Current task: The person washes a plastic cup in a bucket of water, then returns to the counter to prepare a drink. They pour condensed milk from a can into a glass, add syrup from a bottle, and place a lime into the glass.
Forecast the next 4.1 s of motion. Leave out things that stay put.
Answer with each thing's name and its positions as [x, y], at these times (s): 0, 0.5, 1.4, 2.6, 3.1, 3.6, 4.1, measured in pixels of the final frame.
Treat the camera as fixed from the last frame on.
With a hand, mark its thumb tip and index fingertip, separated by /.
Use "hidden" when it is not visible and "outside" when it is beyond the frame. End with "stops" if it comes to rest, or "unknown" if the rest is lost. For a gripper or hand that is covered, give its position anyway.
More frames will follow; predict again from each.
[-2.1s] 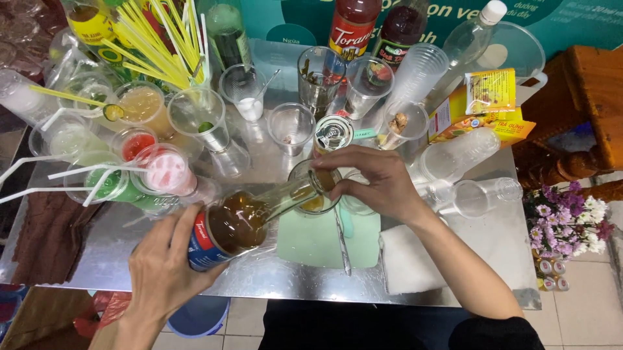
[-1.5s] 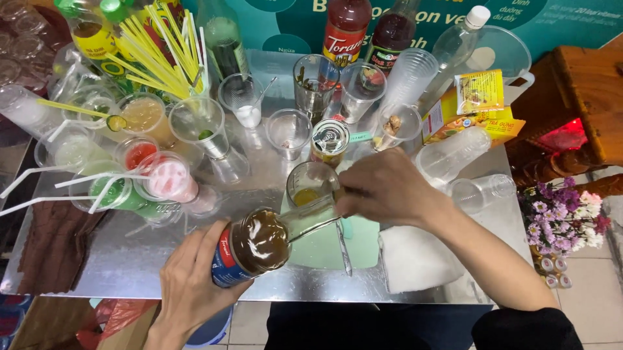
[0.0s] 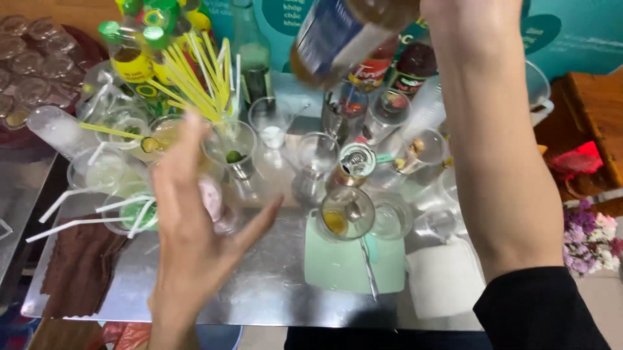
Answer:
Torani lemon syrup bottle with blue label: [306, 123] [301, 44] [311, 66] stops
measuring glass: [346, 214] [346, 214] [346, 214] [286, 210] [270, 199] [273, 183] [281, 186]
small metal spoon: [293, 119] [293, 119] [293, 119] [292, 126] [287, 122] [305, 119] [324, 156]
left hand: [283, 198]/[189, 124] [232, 260]/[201, 216] [322, 266]/[296, 205] [305, 232]/[263, 191] [291, 228]/[244, 191] [298, 204]/[249, 177] [303, 209]/[255, 172]

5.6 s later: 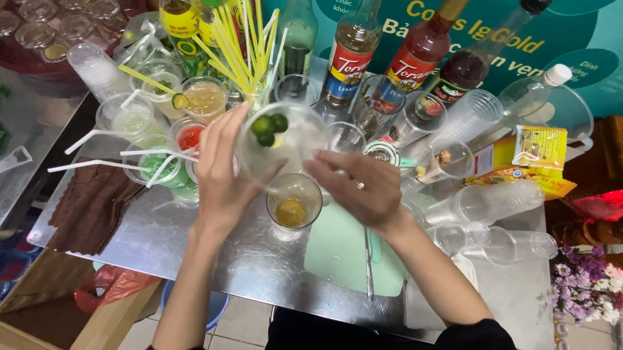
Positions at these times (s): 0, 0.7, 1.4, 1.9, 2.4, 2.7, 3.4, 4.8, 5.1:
clear plastic cup of limes: [280, 143] [308, 149] [308, 142] [308, 141] [315, 144] [303, 149] [293, 117] [280, 129] [280, 129]
small green lime: [264, 126] [276, 138] [285, 148] [296, 148] [312, 141] [389, 112] [339, 120] [390, 219] [389, 249]
left hand: [281, 158]/[248, 112] [289, 144]/[283, 112] [298, 152]/[292, 118] [294, 152]/[291, 110] [305, 151]/[299, 110] [305, 149]/[288, 107] [304, 153]/[280, 88] [375, 225]/[399, 209] [363, 262]/[396, 239]
right hand: [320, 171]/[305, 166] [312, 141]/[309, 154] [325, 149]/[290, 132] [314, 151]/[309, 138] [333, 144]/[311, 125] [380, 132]/[375, 98] [342, 126]/[323, 119] [396, 225]/[398, 210] [400, 255]/[399, 242]

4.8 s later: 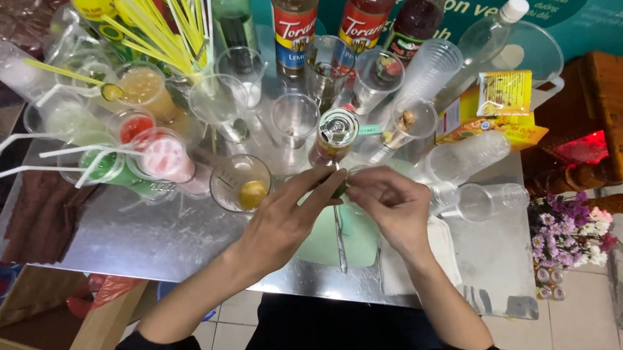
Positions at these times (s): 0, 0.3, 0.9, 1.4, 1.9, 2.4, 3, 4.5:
small green lime: [340, 188] [348, 219] [329, 256] [331, 273] [350, 242] [352, 241] [355, 244] [346, 246]
left hand: [325, 195]/[341, 175] [326, 235]/[351, 207] [323, 267]/[331, 243] [335, 270]/[345, 278] [346, 255]/[354, 227] [350, 253]/[357, 226] [354, 256]/[359, 233] [346, 254]/[354, 236]
right hand: [349, 193]/[350, 178] [360, 224]/[357, 210] [338, 261]/[338, 251] [341, 278]/[341, 270] [359, 256]/[363, 242] [363, 248]/[364, 240] [364, 252]/[366, 246] [389, 236]/[391, 228]

